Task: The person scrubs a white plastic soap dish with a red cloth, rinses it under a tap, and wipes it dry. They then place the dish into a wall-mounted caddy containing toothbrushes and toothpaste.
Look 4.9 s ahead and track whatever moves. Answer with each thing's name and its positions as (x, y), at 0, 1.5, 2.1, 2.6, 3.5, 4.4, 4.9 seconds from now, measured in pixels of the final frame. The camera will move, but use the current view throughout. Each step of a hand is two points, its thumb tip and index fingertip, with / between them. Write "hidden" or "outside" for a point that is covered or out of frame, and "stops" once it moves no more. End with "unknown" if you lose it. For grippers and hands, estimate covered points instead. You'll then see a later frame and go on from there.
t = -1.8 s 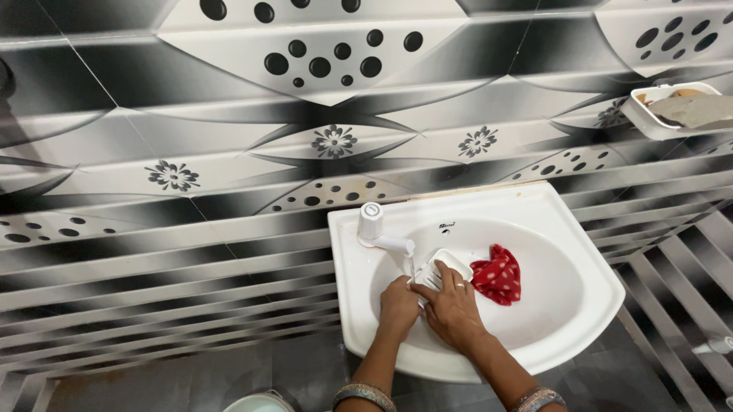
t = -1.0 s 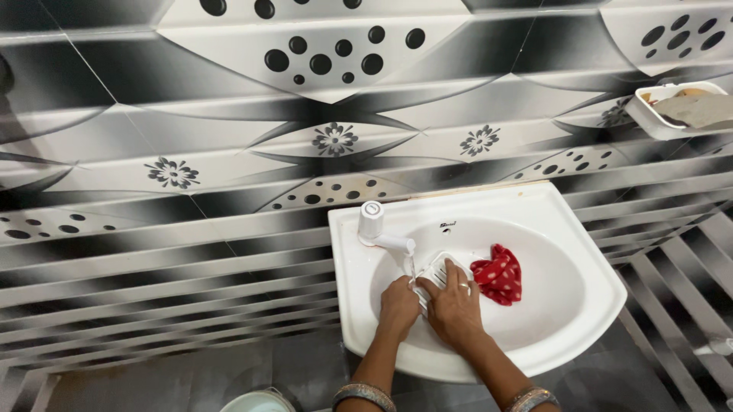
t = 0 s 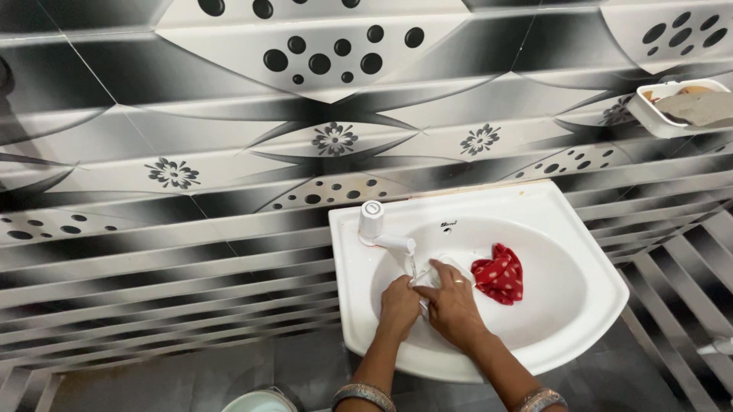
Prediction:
left hand: (409, 290)/(414, 281) (406, 292)/(408, 271) (407, 291)/(412, 273) (407, 288)/(406, 273) (403, 287)/(406, 272) (413, 274)/(413, 283) (405, 270)/(403, 280)
right hand: (428, 303)/(411, 287) (458, 276)/(457, 265) (439, 296)/(423, 273) (433, 299)/(419, 294) (436, 300)/(438, 300) (437, 280)/(432, 269) (427, 283)/(421, 267)

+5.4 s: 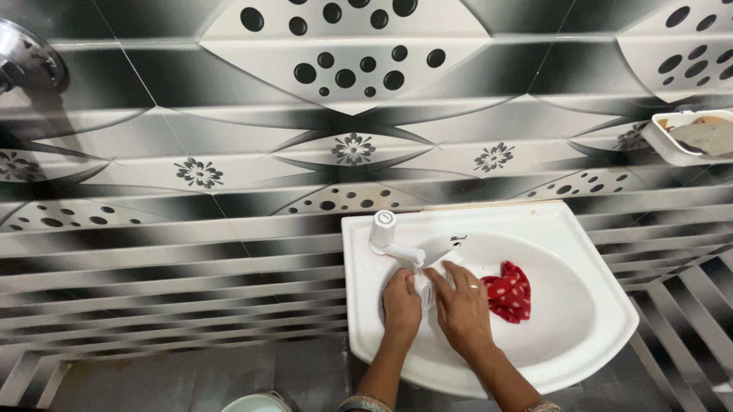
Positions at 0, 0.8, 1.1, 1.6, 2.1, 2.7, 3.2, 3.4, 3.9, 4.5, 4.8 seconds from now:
white slotted plastic soap dish: (432, 280) (434, 276) (437, 275) (434, 275) (433, 281) (449, 284) (423, 294) (427, 292) (427, 296) (427, 283) (431, 284)
left hand: (411, 276)/(413, 274) (408, 277)/(410, 277) (409, 276)/(412, 277) (407, 276)/(410, 277) (407, 279)/(411, 278) (431, 295)/(435, 303) (417, 287)/(423, 279) (416, 286)/(423, 279) (424, 293)/(429, 281) (409, 281)/(421, 278) (413, 285)/(424, 281)
right hand: (439, 293)/(429, 268) (440, 300)/(422, 276) (439, 303)/(418, 277) (439, 301)/(415, 275) (446, 297)/(429, 268) (435, 293)/(469, 255) (430, 308)/(415, 277) (424, 302)/(416, 275) (425, 297)/(426, 267) (432, 308)/(432, 269) (427, 295)/(426, 275)

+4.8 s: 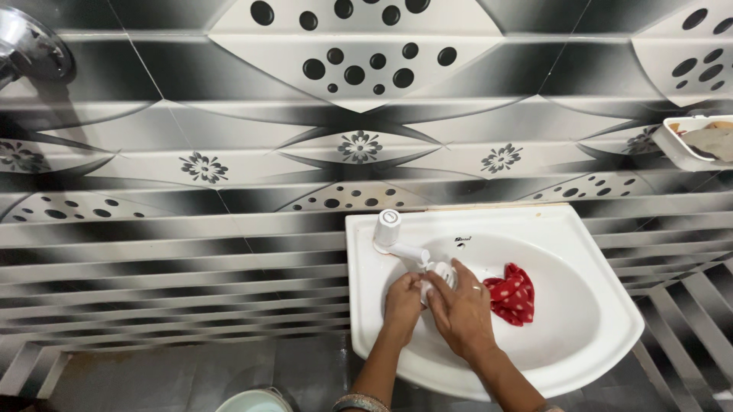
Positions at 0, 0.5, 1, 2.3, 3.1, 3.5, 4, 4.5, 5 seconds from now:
right hand: (432, 293)/(430, 272) (426, 292)/(432, 267) (425, 298)/(443, 256) (428, 319)/(420, 269) (424, 325)/(423, 268) (417, 321)/(423, 263) (429, 313)/(420, 272) (429, 296)/(442, 251) (430, 310)/(421, 270)

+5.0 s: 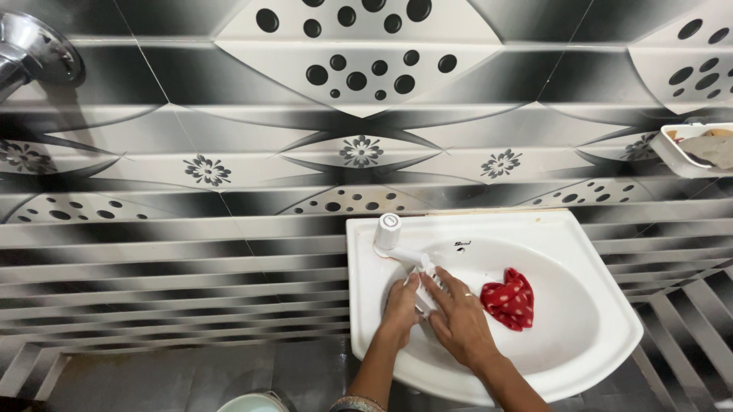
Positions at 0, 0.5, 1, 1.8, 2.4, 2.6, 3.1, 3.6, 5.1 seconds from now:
white slotted plastic soap dish: (426, 291) (424, 287) (425, 283) (430, 280) (431, 279) (433, 279) (438, 277) (441, 285) (449, 244)
left hand: (413, 275)/(420, 279) (410, 275)/(426, 277) (413, 274)/(425, 278) (413, 274)/(421, 269) (413, 270)/(418, 268) (411, 269)/(420, 269) (409, 268)/(427, 274) (415, 274)/(414, 277) (399, 245)/(396, 227)
right hand: (434, 314)/(425, 274) (427, 309)/(418, 278) (430, 306)/(423, 277) (445, 302)/(432, 275) (443, 306)/(450, 266) (448, 309)/(435, 272) (451, 295)/(457, 269) (453, 287)/(463, 273) (467, 262)/(481, 237)

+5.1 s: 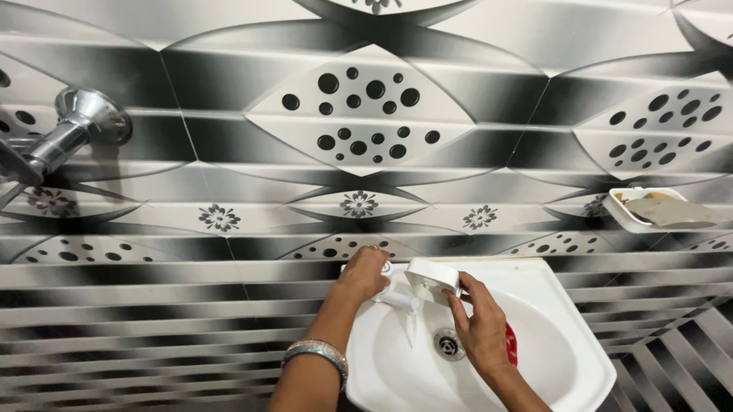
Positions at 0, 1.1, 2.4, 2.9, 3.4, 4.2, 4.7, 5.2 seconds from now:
white slotted plastic soap dish: (433, 280) (439, 271) (578, 108) (567, 128) (573, 136) (599, 83) (614, 97) (577, 111)
white plastic tap knob: (383, 272) (383, 268) (421, 283) stops
left hand: (387, 281)/(385, 264) (376, 284)/(388, 268) (575, 100)/(551, 40) (633, 58)/outside (616, 95)/(567, 93) (560, 130)/(549, 97) (511, 103)/(552, 63) (535, 98)/(557, 72)
right hand: (449, 297)/(461, 275) (456, 286)/(465, 262) (615, 125)/(622, 84) (596, 142)/(595, 114) (587, 147)/(583, 115) (630, 105)/outside outside (632, 92)/(563, 86)

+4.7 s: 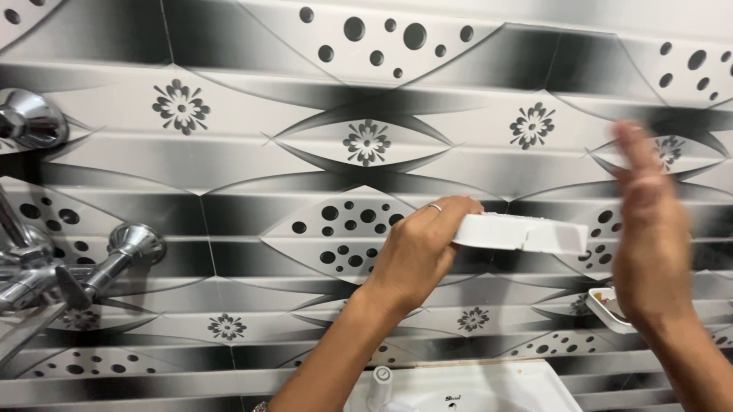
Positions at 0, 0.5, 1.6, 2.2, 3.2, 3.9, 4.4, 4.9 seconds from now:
white slotted plastic soap dish: (520, 233) (494, 244) (491, 265) (500, 243) (505, 223) (583, 180) (496, 233) (554, 183)
left hand: (450, 233)/(472, 208) (464, 232)/(475, 216) (457, 234)/(466, 221) (443, 235)/(454, 223) (429, 225)/(448, 205) (413, 170)/(400, 149) (373, 172)/(392, 176) (372, 171)/(390, 173)
right hand: (648, 188)/(629, 133) (536, 228)/(500, 212) (527, 255)/(497, 233) (556, 233)/(547, 187) (561, 228)/(543, 197) (622, 203)/(639, 201) (552, 244)/(562, 238) (566, 220)/(594, 219)

